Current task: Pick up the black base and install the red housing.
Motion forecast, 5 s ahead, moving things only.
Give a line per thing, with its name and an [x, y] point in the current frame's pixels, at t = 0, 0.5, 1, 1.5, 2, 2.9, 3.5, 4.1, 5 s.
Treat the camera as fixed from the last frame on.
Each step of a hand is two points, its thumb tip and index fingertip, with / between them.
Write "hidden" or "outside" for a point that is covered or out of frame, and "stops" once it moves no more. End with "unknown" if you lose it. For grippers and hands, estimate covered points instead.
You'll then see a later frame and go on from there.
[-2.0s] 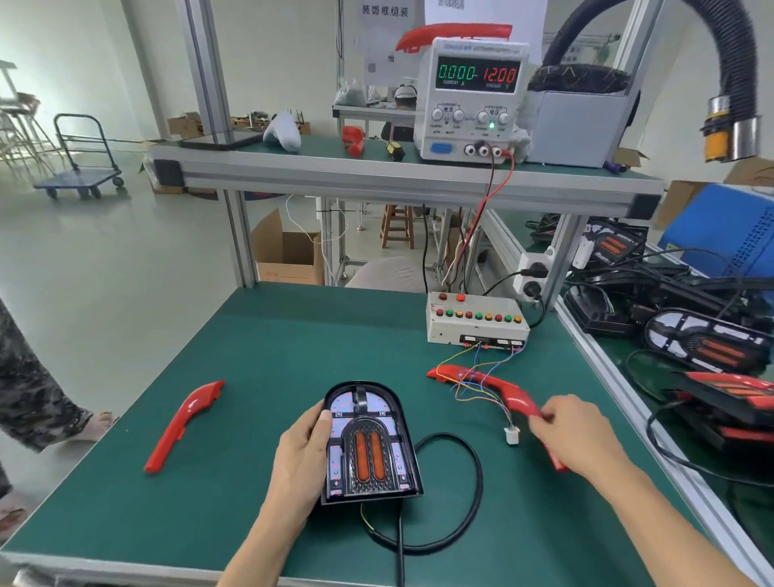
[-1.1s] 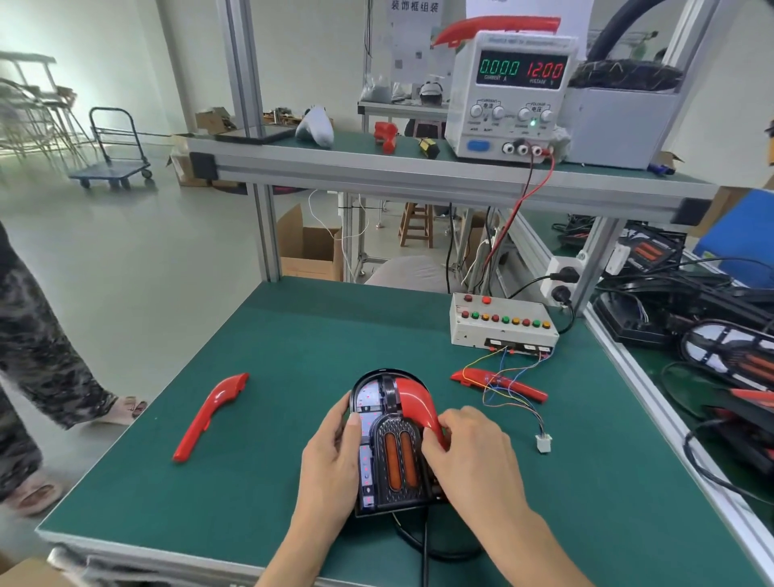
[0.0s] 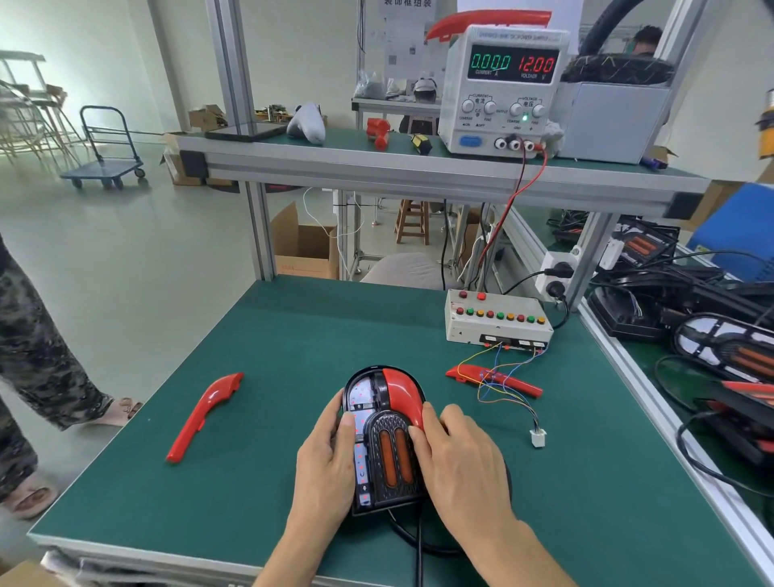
curved red housing piece: [411, 407] [415, 413] [411, 409] [411, 413] [411, 412] [411, 416] [407, 421] [419, 430] [418, 429]
left hand: [346, 414]/[359, 390] [342, 413]/[351, 391] [358, 360]/[359, 374] [401, 362]/[382, 382] [399, 361]/[379, 381] [403, 371]/[380, 384] [397, 371]/[380, 380] [416, 372]/[392, 380] [408, 375]/[405, 373]
right hand: [419, 425]/[429, 416] [429, 435]/[410, 433] [420, 442]/[412, 418] [421, 444]/[414, 413] [419, 441]/[411, 413] [422, 445]/[414, 419] [421, 435]/[406, 426] [404, 384]/[394, 398] [407, 376]/[399, 386]

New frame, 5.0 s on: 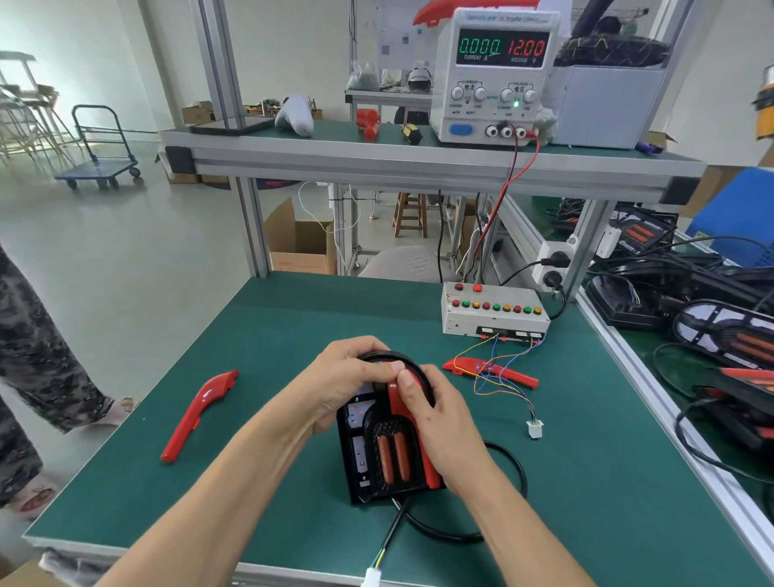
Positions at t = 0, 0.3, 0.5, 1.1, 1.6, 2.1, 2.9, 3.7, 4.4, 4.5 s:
black tail light base with cable: [389, 431] [390, 431] [389, 432] [393, 429] [380, 417] [380, 416] [396, 410] stops
curved red housing piece: [412, 424] [407, 413] [405, 414] [418, 408] [404, 393] [403, 392] [417, 383] stops
curved red housing piece: [195, 411] [195, 411] [195, 411] [195, 411] [195, 411] [195, 411] [220, 409] [368, 374] stops
left hand: [401, 369]/[399, 367] [402, 367]/[398, 368] [401, 366]/[395, 371] [395, 372]/[389, 366] [375, 361]/[375, 362] [372, 358]/[371, 358] [225, 403]/[226, 405] [376, 388]/[355, 350] [377, 395]/[361, 370] [377, 396]/[361, 370]
right hand: [400, 370]/[392, 381] [403, 373]/[396, 383] [398, 370]/[393, 385] [419, 378]/[403, 413] [422, 428]/[410, 440] [419, 405]/[402, 412] [410, 393]/[403, 405] stops

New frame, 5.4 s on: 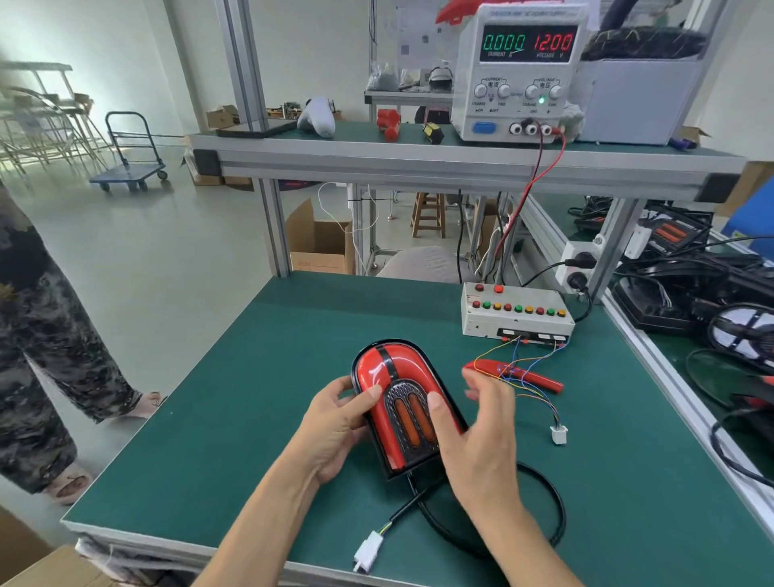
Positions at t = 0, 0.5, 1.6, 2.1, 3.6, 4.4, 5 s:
black tail light base with cable: [405, 407] [408, 376] [406, 394] [408, 394] [399, 396] [401, 400] [408, 397]
curved red housing piece: [429, 381] [423, 347] [422, 365] [425, 364] [416, 367] [397, 363] [404, 357]
curved red housing piece: [379, 414] [383, 393] [376, 410] [379, 410] [373, 412] [385, 419] [394, 415]
left hand: [381, 390]/[374, 381] [381, 380]/[373, 371] [354, 366]/[379, 370] [359, 364]/[381, 366] [340, 378]/[367, 375] [360, 381]/[378, 366] [368, 370]/[387, 362]
right hand: [431, 395]/[460, 371] [419, 411]/[412, 425] [418, 441]/[413, 433] [419, 443]/[417, 433] [412, 432]/[425, 436] [355, 387]/[382, 349] [365, 369]/[397, 341]

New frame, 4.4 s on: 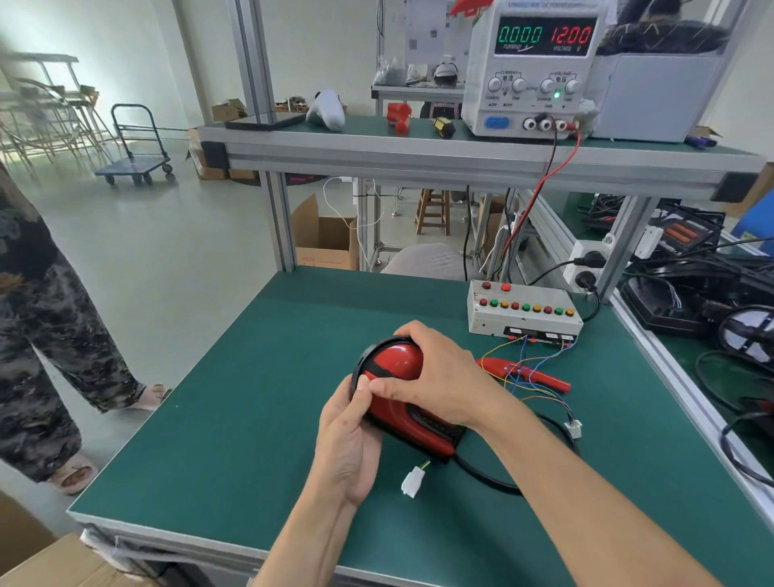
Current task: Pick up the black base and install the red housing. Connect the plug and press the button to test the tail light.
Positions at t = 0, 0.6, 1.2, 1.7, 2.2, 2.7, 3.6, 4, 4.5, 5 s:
black tail light base with cable: [409, 397] [415, 394] [423, 396] [428, 396] [431, 401] [428, 410] [446, 403] [470, 389] stops
curved red housing piece: [404, 359] [413, 354] [427, 351] [431, 345] [464, 399] [451, 398] [470, 393] [490, 372] stops
curved red housing piece: [393, 416] [403, 412] [410, 416] [407, 410] [404, 406] [408, 410] [426, 402] [465, 389] stops
white test connector with colored wires: [573, 428] [573, 428] [573, 428] [573, 428] [573, 428] [573, 428] [573, 428] [573, 428] [642, 419] [618, 413]
left hand: [367, 377]/[386, 363] [375, 366]/[395, 358] [407, 382]/[402, 362] [406, 383]/[405, 370] [417, 404]/[411, 387] [410, 393]/[418, 396] [427, 375]/[416, 378] [637, 399]/[639, 384] [615, 415]/[621, 411] [593, 412]/[606, 402]
right hand: [363, 384]/[390, 345] [373, 366]/[405, 337] [391, 367]/[412, 342] [395, 348]/[424, 347] [416, 336]/[428, 359] [598, 444]/[593, 453] [686, 431]/[660, 424] [711, 427]/[685, 424] [643, 438]/[637, 426] [611, 432]/[606, 417]

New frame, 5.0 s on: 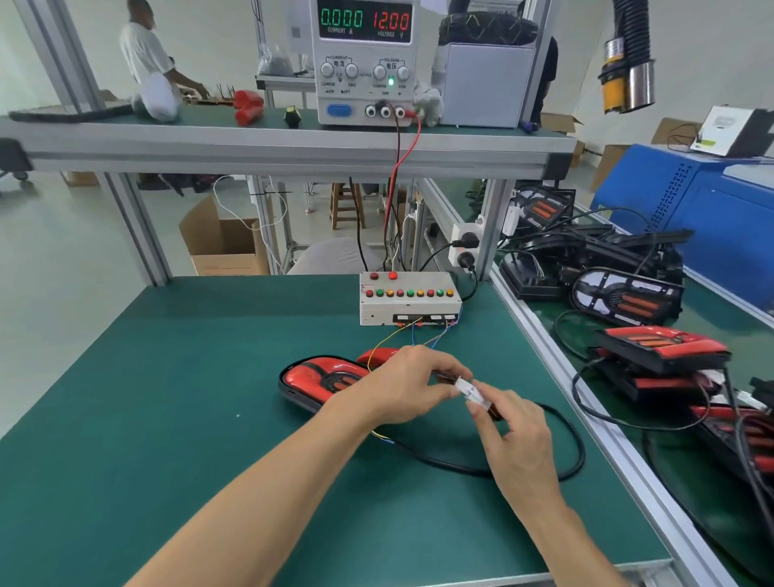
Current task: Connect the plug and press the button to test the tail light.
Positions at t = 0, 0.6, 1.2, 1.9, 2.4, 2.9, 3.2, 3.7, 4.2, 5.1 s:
curved red housing piece: [312, 387] [312, 387] [312, 387] [312, 387] [315, 398] [294, 389] stops
left hand: [457, 387]/[468, 375] [449, 396]/[454, 379] [446, 393]/[449, 388] [298, 384]/[296, 405] [312, 382]/[328, 391] [276, 371]/[317, 372] [277, 371]/[317, 372] stops
right hand: [474, 402]/[469, 389] [464, 409]/[471, 394] [464, 409]/[474, 408] [458, 410]/[467, 412] [391, 314]/[388, 303] [369, 319]/[366, 287] [366, 317]/[366, 289] [367, 317]/[367, 290] [367, 318]/[368, 289] [366, 324]/[375, 285]

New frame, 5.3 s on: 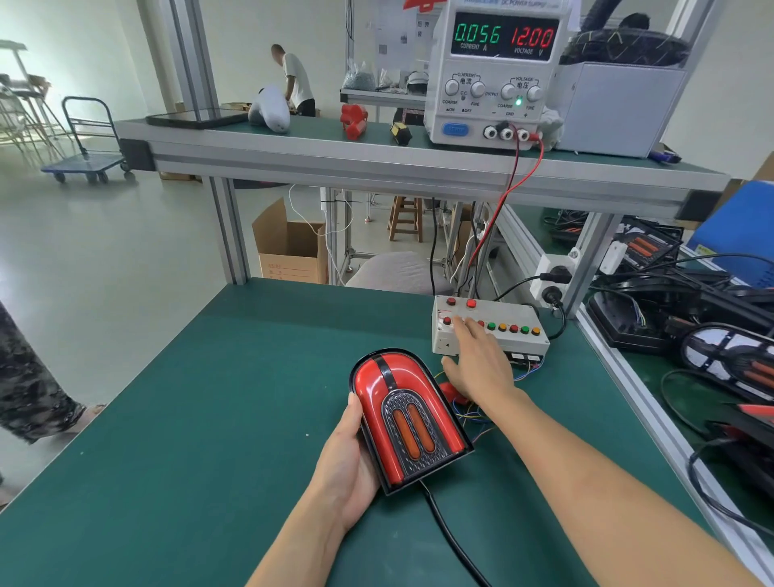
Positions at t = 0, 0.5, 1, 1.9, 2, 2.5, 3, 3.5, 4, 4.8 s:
black tail light base with cable: [408, 420] [407, 420] [408, 420] [407, 419] [407, 419] [407, 419] [407, 419] [408, 421] [405, 421] [397, 407]
curved red housing piece: [432, 397] [432, 396] [431, 395] [431, 395] [430, 395] [431, 394] [432, 394] [431, 396] [426, 399] [408, 390]
curved red housing piece: [379, 426] [378, 426] [378, 426] [378, 424] [377, 424] [377, 424] [377, 424] [377, 424] [378, 423] [376, 405]
white test connector with colored wires: hidden hidden [530, 447] [530, 447] [530, 447] [530, 447] [530, 447] [530, 447] [522, 441] [520, 420]
left hand: [358, 392]/[398, 397] [358, 392]/[400, 398] [356, 394]/[398, 401] [356, 394]/[399, 398] [356, 394]/[398, 398] [356, 393]/[399, 397] [356, 393]/[400, 398] [356, 394]/[397, 399] [366, 396]/[390, 404] [528, 421]/[530, 409]
right hand: [444, 355]/[457, 313] [444, 356]/[459, 314] [496, 363]/[511, 331] [499, 362]/[520, 322] [499, 363]/[520, 324] [498, 360]/[519, 322] [497, 363]/[518, 322] [524, 380]/[519, 385] [527, 458]/[538, 467] [532, 435]/[545, 430]

